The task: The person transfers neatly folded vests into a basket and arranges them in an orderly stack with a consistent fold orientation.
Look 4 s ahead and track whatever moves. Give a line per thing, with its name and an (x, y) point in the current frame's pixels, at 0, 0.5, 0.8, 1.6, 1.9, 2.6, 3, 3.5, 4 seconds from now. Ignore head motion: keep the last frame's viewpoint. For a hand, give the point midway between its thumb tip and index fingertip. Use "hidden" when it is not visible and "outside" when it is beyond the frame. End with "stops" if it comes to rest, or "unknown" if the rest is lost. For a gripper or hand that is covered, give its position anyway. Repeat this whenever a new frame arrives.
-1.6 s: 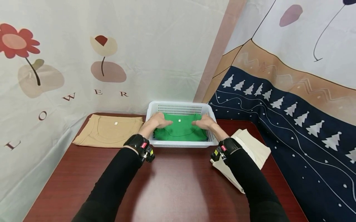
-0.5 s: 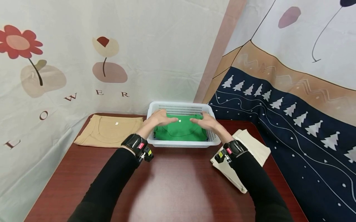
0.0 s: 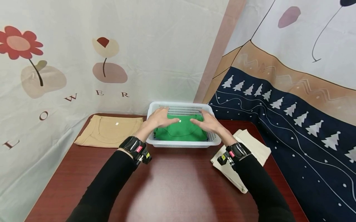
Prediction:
left hand: (175, 114) (174, 114) (174, 115) (180, 122) (187, 126) (206, 140) (220, 153) (232, 165) (231, 164)
right hand: (196, 114) (196, 118) (197, 119) (203, 125) (207, 128) (222, 134) (235, 135) (247, 136) (255, 137)

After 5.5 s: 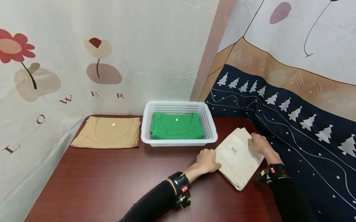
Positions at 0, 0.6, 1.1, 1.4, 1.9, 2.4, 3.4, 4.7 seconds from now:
folded cream vest: (239, 158) (238, 162) (234, 166) (230, 167) (225, 169) (223, 171) (211, 170) (196, 166)
left hand: (218, 164) (215, 166) (208, 164) (204, 161) (198, 158) (197, 166) (185, 163) (167, 157)
right hand: (254, 136) (255, 147) (253, 152) (250, 155) (243, 161) (241, 162) (232, 162) (226, 157)

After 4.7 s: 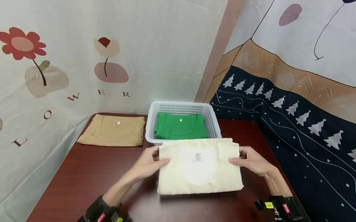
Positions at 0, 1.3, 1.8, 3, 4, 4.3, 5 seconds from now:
folded cream vest: (200, 166) (189, 140) (187, 128) (185, 117) (184, 120) (182, 122) (181, 125)
left hand: (170, 157) (158, 127) (158, 116) (159, 105) (159, 112) (159, 114) (160, 118)
right hand: (230, 159) (220, 134) (218, 122) (214, 111) (209, 116) (209, 118) (208, 119)

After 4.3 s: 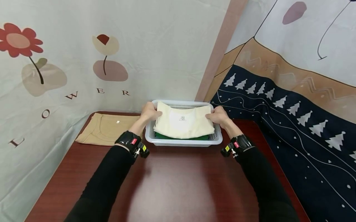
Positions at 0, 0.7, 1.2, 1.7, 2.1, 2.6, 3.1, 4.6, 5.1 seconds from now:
left hand: (159, 114) (160, 118) (161, 122) (162, 122) (162, 122) (167, 121) (165, 111) (152, 109) (133, 112)
right hand: (210, 118) (209, 119) (206, 120) (206, 120) (206, 121) (204, 121) (203, 119) (198, 112) (182, 117)

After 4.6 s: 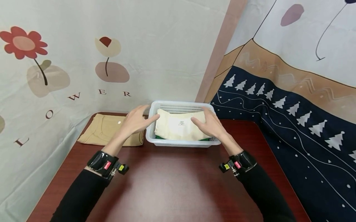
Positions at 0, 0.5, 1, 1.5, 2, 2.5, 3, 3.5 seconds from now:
left hand: (153, 109) (134, 113) (114, 116) (103, 117) (97, 118) (96, 119) (96, 122) (93, 125)
right hand: (198, 112) (182, 117) (162, 120) (138, 126) (119, 136) (121, 138) (127, 136) (130, 134)

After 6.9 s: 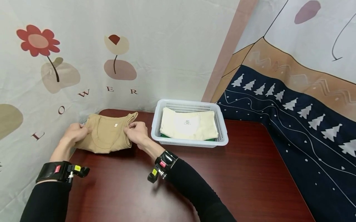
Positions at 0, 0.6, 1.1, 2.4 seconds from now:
folded tan vest: (108, 133) (112, 123) (121, 116) (167, 104)
left hand: (85, 131) (89, 118) (96, 109) (141, 96)
right hand: (125, 130) (135, 117) (149, 112) (197, 104)

